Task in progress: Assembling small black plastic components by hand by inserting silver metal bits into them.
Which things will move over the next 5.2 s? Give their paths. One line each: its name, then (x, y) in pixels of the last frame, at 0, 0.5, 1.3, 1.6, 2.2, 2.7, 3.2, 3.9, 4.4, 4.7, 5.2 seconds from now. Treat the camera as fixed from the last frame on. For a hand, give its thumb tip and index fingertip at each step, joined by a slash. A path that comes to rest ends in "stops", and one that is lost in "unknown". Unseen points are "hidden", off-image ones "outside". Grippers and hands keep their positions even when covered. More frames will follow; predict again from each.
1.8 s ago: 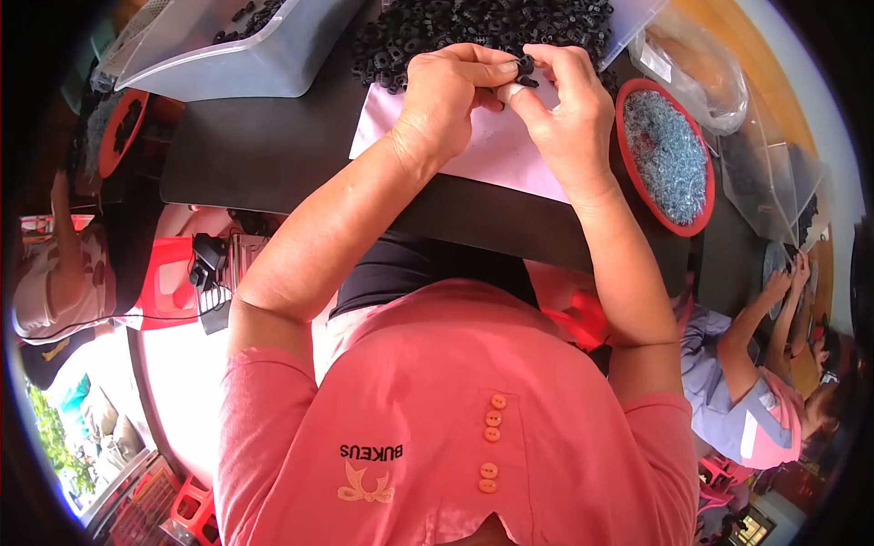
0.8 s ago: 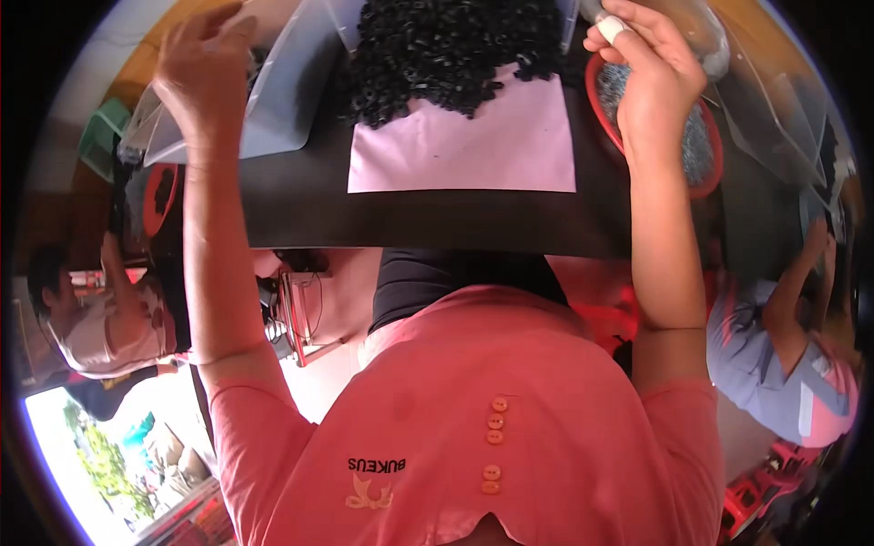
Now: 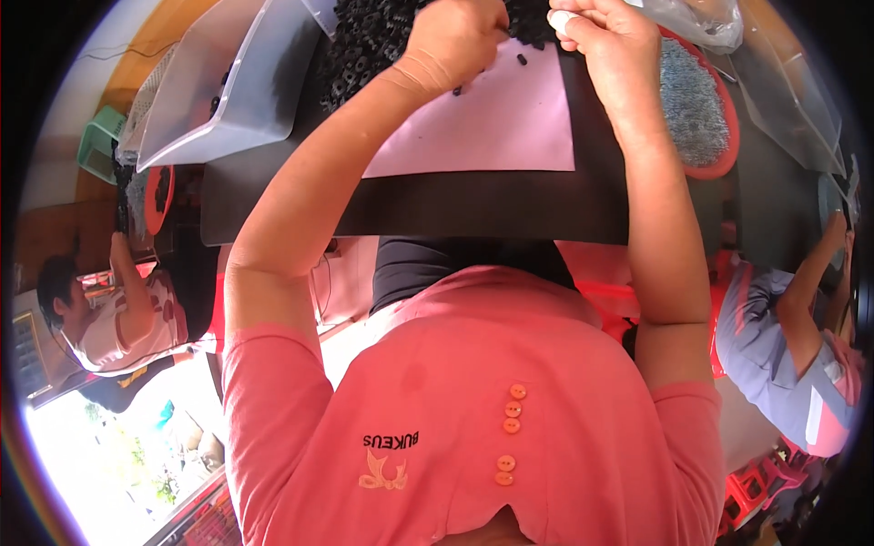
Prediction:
small black plastic piece: hidden (417, 98) (455, 82) (451, 86) (456, 90) (448, 90) (431, 25) (467, 56) (467, 61) (472, 66) (479, 70)
small black plastic piece: hidden hidden hidden hidden hidden hidden (465, 60) (473, 52) (474, 58) (479, 64) (485, 68)
left hand: (493, 35)/(495, 26) (413, 103)/(412, 89) (456, 91)/(452, 79) (455, 94)/(454, 79) (457, 101)/(453, 96) (446, 89)/(446, 90) (431, 28)/(435, 28) (458, 57)/(466, 51) (461, 62)/(469, 59) (469, 68)/(472, 65) (472, 69)/(479, 68)
right hand: (557, 19)/(555, 12) (469, 121)/(467, 119) (474, 82)/(471, 77) (485, 70)/(471, 62) (468, 91)/(440, 78) (538, 56)/(538, 49) (474, 57)/(455, 48) (491, 45)/(465, 30) (492, 49)/(459, 30) (494, 55)/(461, 35) (502, 58)/(472, 36)

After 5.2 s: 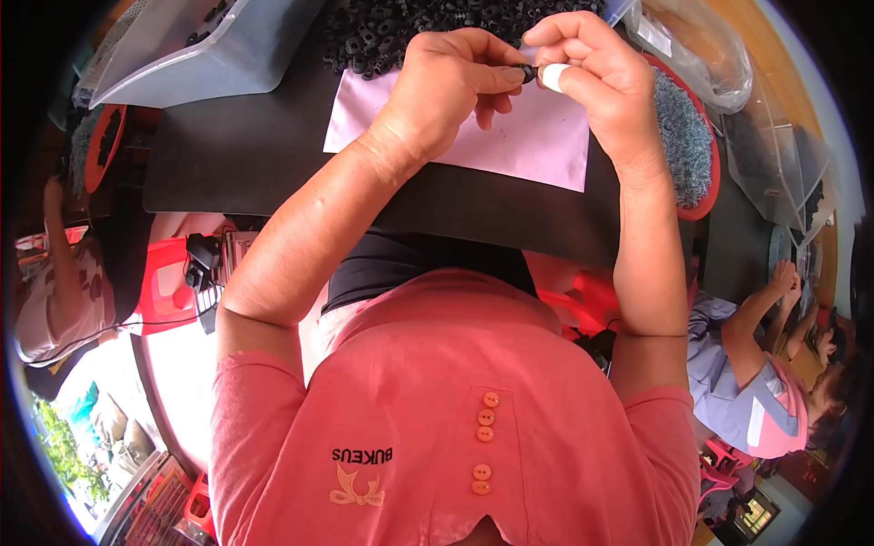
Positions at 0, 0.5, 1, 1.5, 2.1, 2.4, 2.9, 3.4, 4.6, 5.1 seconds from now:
small black plastic piece: (526, 72) (515, 62) (509, 63) (514, 62) (517, 67) (517, 70) (511, 60) (518, 63) hidden hidden
small black plastic piece: (533, 72) (520, 62) (514, 63) (519, 60) (521, 67) (521, 70) (515, 57) (520, 64) hidden hidden
left hand: (518, 69)/(522, 70) (507, 71)/(506, 63) (496, 75)/(495, 62) (506, 67)/(508, 60) (508, 75)/(509, 64) (510, 76)/(511, 68) (501, 62)/(502, 60) (507, 60)/(506, 58) outside (499, 83)/(504, 72)
right hand: (555, 69)/(534, 38) (536, 59)/(517, 38) (531, 57)/(507, 38) (533, 59)/(522, 40) (541, 62)/(530, 42) (538, 69)/(519, 50) (535, 64)/(525, 40) (505, 74)/(521, 53) (685, 107)/(708, 92) (665, 109)/(686, 104)

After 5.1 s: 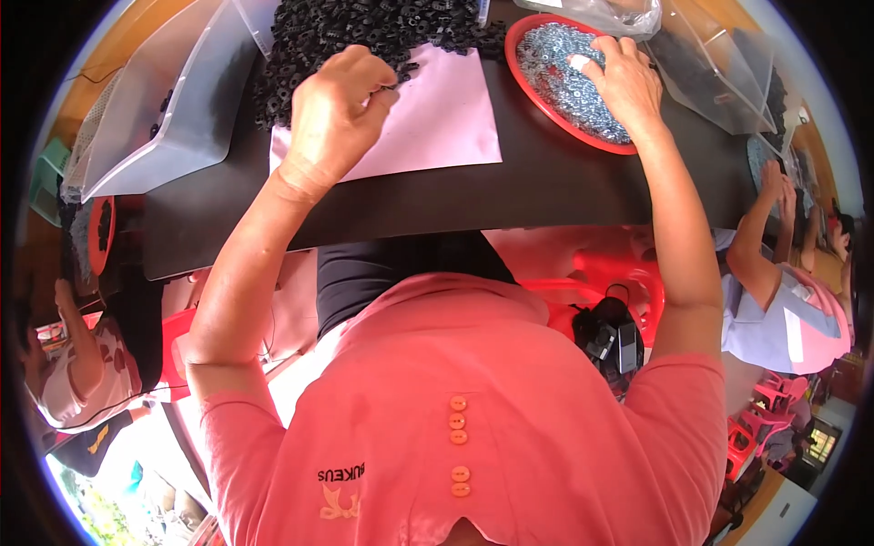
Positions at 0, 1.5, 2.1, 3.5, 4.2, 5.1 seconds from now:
left hand: (390, 93)/(388, 83) (409, 16)/(434, 10) (402, 35)/(423, 29) (347, 27)/(377, 18) (351, 41)/(377, 31) (344, 24)/(381, 8)
right hand: (579, 58)/(601, 45) (430, 20)/(422, 17) (361, 27)/outside (335, 36)/outside (326, 40)/(325, 4) (332, 14)/outside

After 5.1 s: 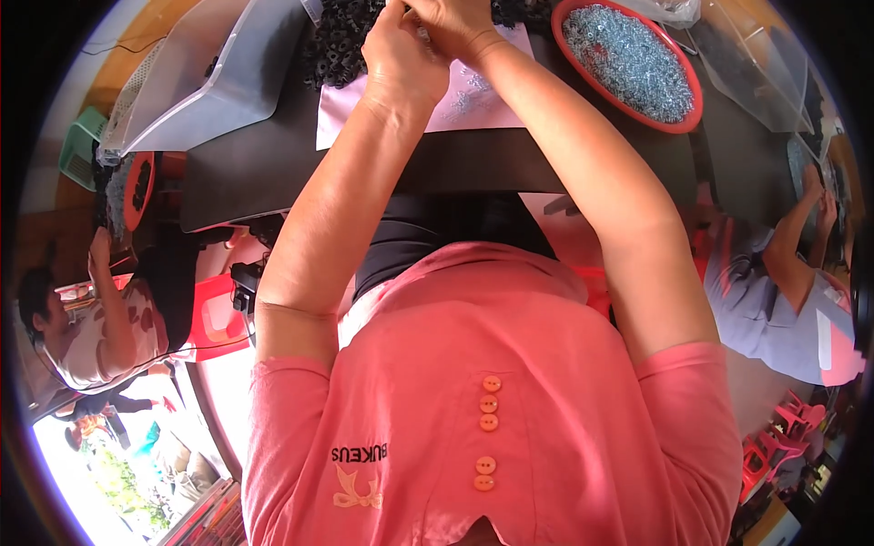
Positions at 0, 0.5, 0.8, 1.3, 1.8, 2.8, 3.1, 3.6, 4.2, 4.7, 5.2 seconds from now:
handful of silver metal springs: hidden (440, 58) hidden hidden hidden (434, 33) (476, 73) stops
left hand: outside outside outside (353, 7)/outside (327, 15)/outside outside outside outside outside outside (352, 105)/(348, 91)
right hand: outside outside outside outside (350, 5)/outside outside outside outside outside outside (502, 37)/(489, 25)

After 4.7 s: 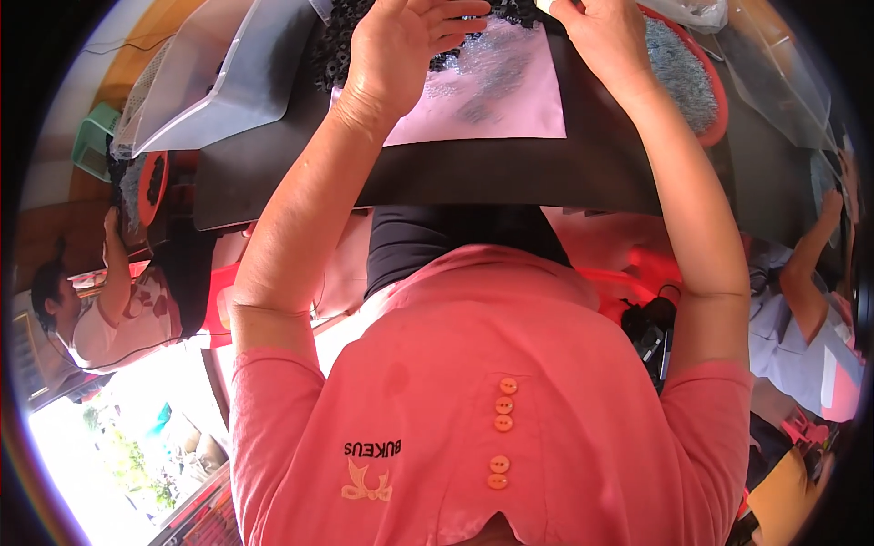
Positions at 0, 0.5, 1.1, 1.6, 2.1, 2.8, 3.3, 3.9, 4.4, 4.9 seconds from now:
left hand: outside (365, 107)/(360, 91) (379, 134)/(370, 116) (369, 122)/(367, 110) (364, 120)/(366, 110) (367, 98)/(377, 93) (352, 82)/(368, 72) (374, 105)/(374, 90) (385, 102)/(378, 92) (378, 86)/(377, 84)
right hand: outside (519, 37)/(505, 24) (445, 28)/(429, 22) (396, 63)/(398, 60) (394, 60)/(401, 56) (402, 49)/(389, 47) (420, 54)/(401, 48) (444, 54)/(425, 53) (435, 72)/(433, 74) (435, 52)/(429, 51)

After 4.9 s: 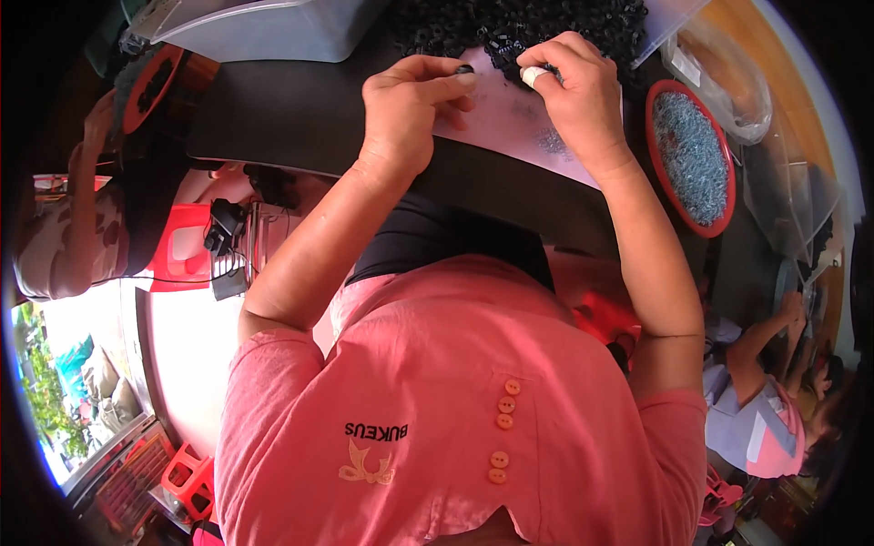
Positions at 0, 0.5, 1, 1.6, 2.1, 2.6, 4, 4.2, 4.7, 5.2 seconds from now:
small black plastic piece: (464, 70) (441, 72) (500, 80) hidden hidden hidden hidden hidden hidden hidden
small black plastic piece: hidden hidden hidden hidden hidden hidden hidden hidden (515, 101) (493, 83)
small silver metal spring: hidden hidden (524, 75) (524, 77) (545, 75) (528, 90) (552, 77) (549, 77) (529, 95) hidden
left hand: (468, 78)/(464, 74) (437, 76)/(438, 70) (498, 85)/(498, 79) (514, 94)/(506, 77) (508, 88)/(505, 87) (519, 91)/(517, 97) (453, 88)/(451, 84) (452, 87)/(449, 82) (508, 103)/(509, 99) (492, 81)/(495, 84)
right hand: (531, 72)/(527, 68) (486, 96)/(485, 95) (538, 76)/(522, 64) (541, 83)/(526, 62) (552, 80)/(536, 60) (541, 92)/(528, 83) (564, 84)/(550, 59) (561, 86)/(544, 63) (545, 90)/(529, 69) (543, 94)/(527, 64)

